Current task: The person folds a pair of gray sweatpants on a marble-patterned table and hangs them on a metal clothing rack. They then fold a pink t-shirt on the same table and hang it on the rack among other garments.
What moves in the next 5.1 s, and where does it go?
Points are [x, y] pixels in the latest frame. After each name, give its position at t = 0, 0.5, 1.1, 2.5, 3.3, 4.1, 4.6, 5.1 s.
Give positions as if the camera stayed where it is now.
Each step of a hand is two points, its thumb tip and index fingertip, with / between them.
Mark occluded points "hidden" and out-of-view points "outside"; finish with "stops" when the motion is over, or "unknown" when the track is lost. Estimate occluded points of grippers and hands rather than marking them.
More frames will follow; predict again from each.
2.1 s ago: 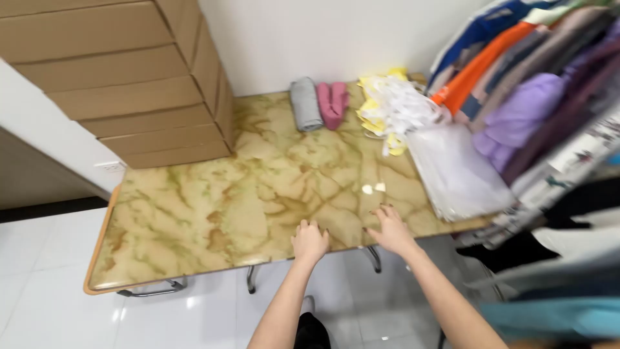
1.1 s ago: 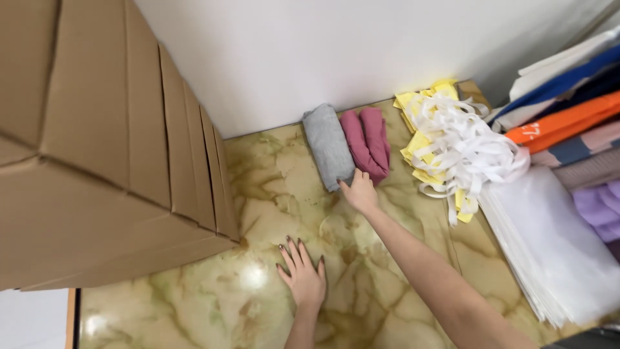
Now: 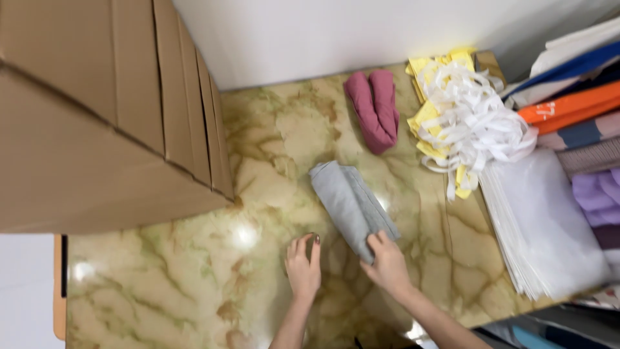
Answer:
gray t-shirt: [353, 207] [336, 244] [332, 245] [334, 250] [305, 261] [287, 266] [289, 263] [380, 257]
left hand: [317, 242]/[313, 238] [319, 269]/[288, 245] [324, 267]/[306, 236] [284, 285]/[257, 258] [213, 304]/[193, 293] [189, 333]/[162, 333] [186, 316]/[181, 326] [306, 309]/[307, 312]
right hand: [362, 263]/[372, 252] [355, 261]/[360, 244] [359, 249]/[365, 250] [340, 249]/[353, 223] [345, 250]/[354, 221] [395, 226]/[415, 214] [409, 233]/[420, 241] [506, 223]/[521, 215]

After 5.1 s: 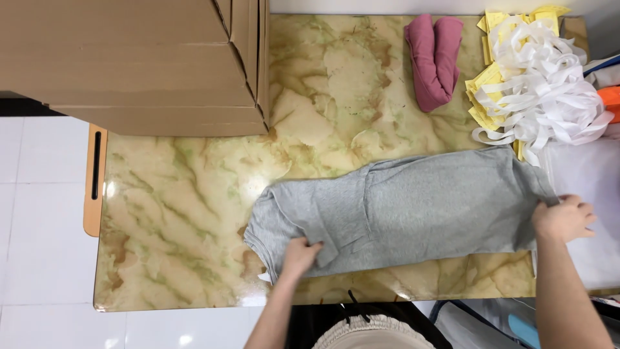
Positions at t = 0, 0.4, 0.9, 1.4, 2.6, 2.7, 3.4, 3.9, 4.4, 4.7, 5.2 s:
gray t-shirt: [402, 213] [405, 205] [393, 221] [397, 204] [374, 220] [376, 222] [385, 212] [383, 215] [377, 228] [380, 259] [391, 311]
left hand: [321, 245]/[321, 248] [311, 239]/[309, 248] [295, 170]/[297, 176] [291, 187]/[281, 167] [288, 175]/[270, 153] [292, 172]/[278, 146] [284, 215]/[290, 187] [282, 222]/[289, 203] [299, 270]/[303, 266] [314, 325]/[319, 322] outside
right hand: [542, 207]/[563, 201] [370, 225]/[381, 219] [366, 160]/[366, 161] [334, 184]/[334, 162] [340, 171]/[344, 168] [337, 181]/[341, 178] [353, 256]/[353, 253] [328, 226]/[341, 212] [343, 299]/[334, 284] outside outside

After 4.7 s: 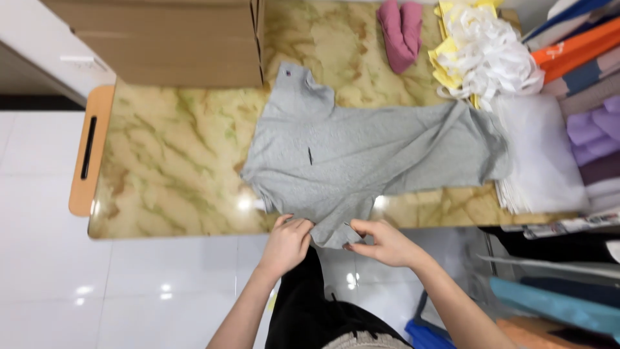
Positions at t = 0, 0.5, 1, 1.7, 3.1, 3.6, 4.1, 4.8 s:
gray t-shirt: [363, 155] [375, 200] [374, 173] [367, 159] [382, 155] [393, 168] [380, 159] [378, 166]
left hand: [307, 233]/[311, 232] [336, 318]/[330, 320] [317, 225]/[318, 222] [312, 138]/[307, 117] [360, 132]/[357, 112] [360, 130]/[357, 110] [355, 137]/[351, 117] [280, 182]/[252, 172]
right hand: [347, 250]/[353, 246] [372, 326]/[389, 318] [376, 275]/[372, 276] [460, 150]/[463, 156] [456, 197]/[465, 198] [572, 282]/[572, 280] [540, 253]/[550, 256] [378, 115]/[380, 115]

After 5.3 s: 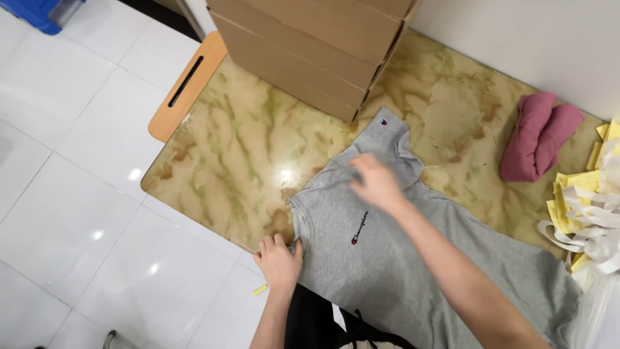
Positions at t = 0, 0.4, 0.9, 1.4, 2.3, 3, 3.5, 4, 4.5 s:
gray t-shirt: [412, 267] [407, 249] [408, 268] [409, 295] outside outside outside outside outside
left hand: [299, 241]/[284, 246] [298, 253]/[289, 254] [293, 256]/[288, 252] [300, 258]/[301, 249] [292, 315]/[302, 312] outside outside outside outside
right hand: [351, 183]/[350, 166] [304, 212]/[302, 202] [316, 212]/[317, 197] [352, 220]/[358, 213] outside unknown

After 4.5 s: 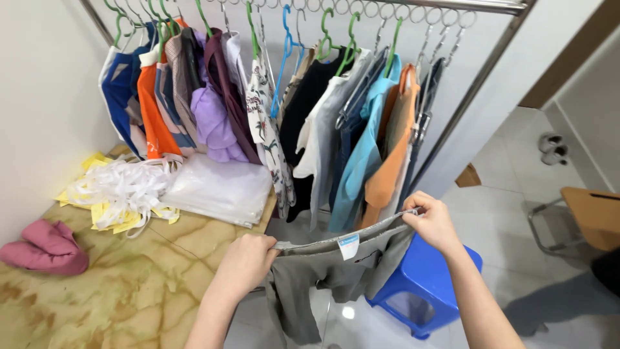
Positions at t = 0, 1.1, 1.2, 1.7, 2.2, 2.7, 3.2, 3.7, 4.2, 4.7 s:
gray t-shirt: [329, 271] [268, 189] [265, 188] [261, 191] [262, 178] [263, 179] [262, 182] [266, 179] [287, 150] [299, 152]
left hand: [275, 250]/[260, 261] [259, 175]/[257, 186] [255, 173]/[254, 184] [251, 170]/[248, 180] [253, 168]/[250, 177] [254, 169]/[251, 178] [254, 172]/[250, 180] [260, 172]/[257, 179] [288, 131]/[288, 131] [302, 125]/[305, 127]
right hand: [410, 218]/[408, 218] [276, 78]/[273, 72] [265, 70]/[263, 61] [281, 88]/[290, 77] [282, 93]/[287, 93] [286, 92]/[287, 79] [294, 87]/[295, 94] [294, 86]/[294, 88] [291, 83]/[292, 88] [288, 85]/[288, 92]

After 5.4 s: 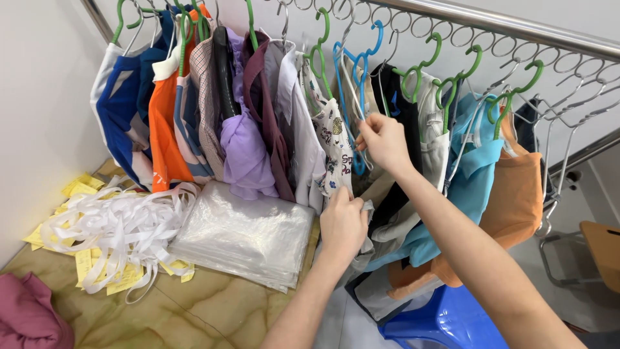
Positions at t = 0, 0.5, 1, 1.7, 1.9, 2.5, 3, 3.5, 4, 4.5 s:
gray t-shirt: [362, 247] [350, 248] [376, 297] outside outside outside outside outside outside outside
silver wire hanger: [351, 87] [383, 130] [475, 228] [504, 336] [490, 337] outside outside outside outside outside
left hand: [364, 209]/[359, 212] [343, 213]/[340, 213] [363, 258]/[359, 264] [364, 332]/[354, 341] [363, 346]/outside outside outside outside outside outside
right hand: [358, 126]/[356, 138] [427, 187]/[414, 173] [572, 298]/[547, 285] outside outside outside [541, 341]/[520, 346] [394, 343]/[378, 305] [405, 297]/[398, 296] [454, 284]/[442, 280]

